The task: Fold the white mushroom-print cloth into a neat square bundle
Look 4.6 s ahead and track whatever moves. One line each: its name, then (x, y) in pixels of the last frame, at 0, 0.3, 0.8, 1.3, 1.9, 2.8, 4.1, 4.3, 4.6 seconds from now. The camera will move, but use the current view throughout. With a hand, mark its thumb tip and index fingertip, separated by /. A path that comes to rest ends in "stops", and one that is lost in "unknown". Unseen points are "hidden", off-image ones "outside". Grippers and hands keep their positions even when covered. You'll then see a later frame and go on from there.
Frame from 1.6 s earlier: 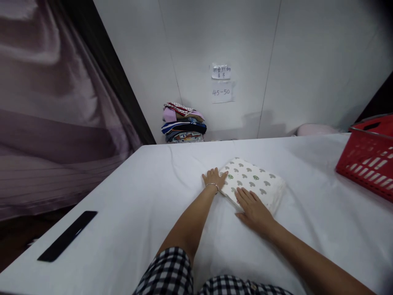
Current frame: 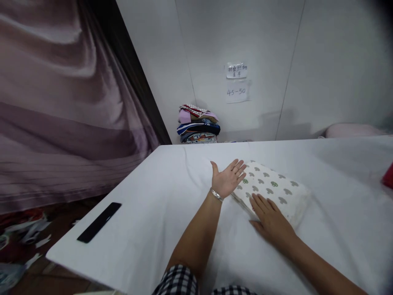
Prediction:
white mushroom-print cloth: (271, 189) (271, 189) (271, 189) (271, 189) (271, 189) (271, 189) (264, 196) (264, 197) (270, 200)
left hand: (214, 163)/(240, 159) (215, 163)/(238, 160) (238, 177)/(227, 168) (240, 178)/(228, 169) (225, 167)/(251, 162) (231, 173)/(258, 172) (255, 188)/(249, 175) (252, 187)/(245, 176) unknown
right hand: (254, 219)/(249, 199) (254, 219)/(249, 199) (254, 218)/(249, 199) (254, 218)/(249, 199) (251, 215)/(255, 189) (239, 230)/(240, 201) (273, 211)/(269, 194) (282, 205)/(275, 197) (294, 184)/(295, 187)

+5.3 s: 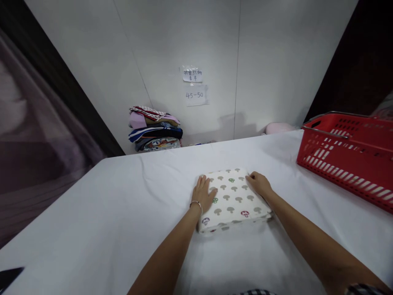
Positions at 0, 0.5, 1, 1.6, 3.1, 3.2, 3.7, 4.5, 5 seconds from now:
left hand: (215, 189)/(209, 179) (209, 187)/(209, 180) (208, 187)/(209, 181) (208, 187)/(209, 181) (206, 185)/(201, 176) (206, 185)/(200, 175) (205, 185)/(200, 175) (206, 189)/(202, 195) (211, 210)/(206, 221)
right hand: (247, 176)/(250, 180) (246, 174)/(248, 178) (244, 175)/(249, 179) (245, 177)/(250, 181) (252, 187)/(256, 190) (253, 187)/(255, 191) (254, 191)/(257, 192) (246, 177)/(245, 171) (249, 231)/(238, 216)

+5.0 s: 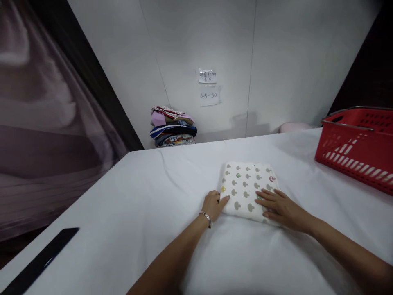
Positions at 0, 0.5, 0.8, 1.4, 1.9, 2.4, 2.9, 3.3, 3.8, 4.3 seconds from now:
white mushroom-print cloth: (249, 189) (251, 191) (250, 190) (252, 193) (250, 194) stops
left hand: (227, 194)/(221, 204) (224, 194)/(221, 204) (228, 187)/(222, 183) (237, 190)/(230, 179) unknown
right hand: (264, 214)/(253, 201) (253, 220)/(245, 202) (251, 219)/(243, 202) (269, 176)/(271, 181) (267, 177)/(268, 179) (268, 172)/(269, 179) (265, 168)/(266, 173) (263, 166)/(263, 168) stops

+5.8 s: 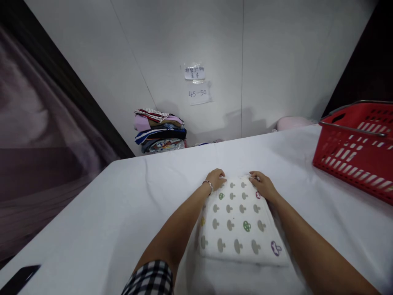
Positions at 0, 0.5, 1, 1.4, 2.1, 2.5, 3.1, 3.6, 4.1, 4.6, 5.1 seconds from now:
white mushroom-print cloth: (239, 217) (239, 218) (240, 218) (240, 217) (241, 216) (240, 215) (239, 215) (247, 208) stops
left hand: (225, 180)/(224, 178) (228, 181)/(227, 180) (229, 180)/(229, 180) (228, 176)/(227, 177) (236, 194)/(230, 181) (225, 191)/(222, 181) (212, 197)/(202, 190) (206, 200)/(205, 203) (207, 200)/(203, 200) (217, 214)/(211, 213) (217, 210)/(212, 218)
right hand: (251, 179)/(251, 179) (252, 176)/(253, 178) (252, 177)/(252, 179) (252, 176)/(252, 178) (245, 184)/(244, 174) (243, 215)/(240, 199) (270, 219)/(261, 209) (241, 242)/(232, 222) (252, 251)/(234, 239) (270, 246)/(252, 231) (259, 242)/(243, 229)

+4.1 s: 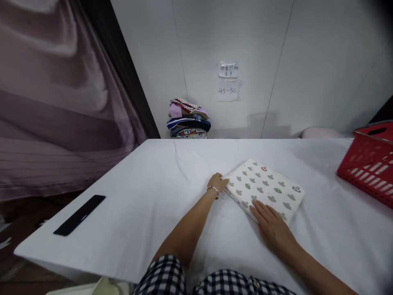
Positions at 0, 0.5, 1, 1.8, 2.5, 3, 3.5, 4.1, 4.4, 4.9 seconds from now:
left hand: (227, 179)/(223, 179) (236, 190)/(229, 190) (236, 188)/(230, 194) (239, 183)/(232, 183) (240, 182)/(234, 182) (236, 183)/(232, 185) (239, 182)/(232, 183) (240, 176)/(234, 178) (235, 174)/(233, 176) (235, 173)/(231, 174)
right hand: (262, 222)/(250, 207) (279, 222)/(266, 207) (269, 218)/(257, 205) (268, 217)/(257, 204) (268, 217)/(257, 204) (268, 217)/(257, 204) (267, 217)/(257, 204) (268, 217)/(257, 204) (269, 216)/(257, 204) (280, 211)/(274, 197)

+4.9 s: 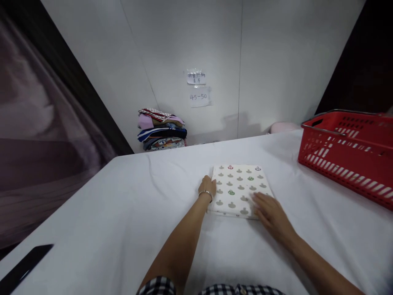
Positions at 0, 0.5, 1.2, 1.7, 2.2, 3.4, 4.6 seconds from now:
left hand: (214, 180)/(211, 181) (213, 188)/(212, 190) (212, 181)/(211, 184) (209, 177)/(209, 180) (212, 190)/(208, 196) (222, 214)/(217, 220) (219, 207)/(216, 214)
right hand: (258, 210)/(251, 198) (266, 190)/(265, 181) (228, 203)/(223, 195) (224, 222)/(216, 205) (225, 222)/(217, 207) (228, 212)/(222, 209) (226, 222)/(217, 207)

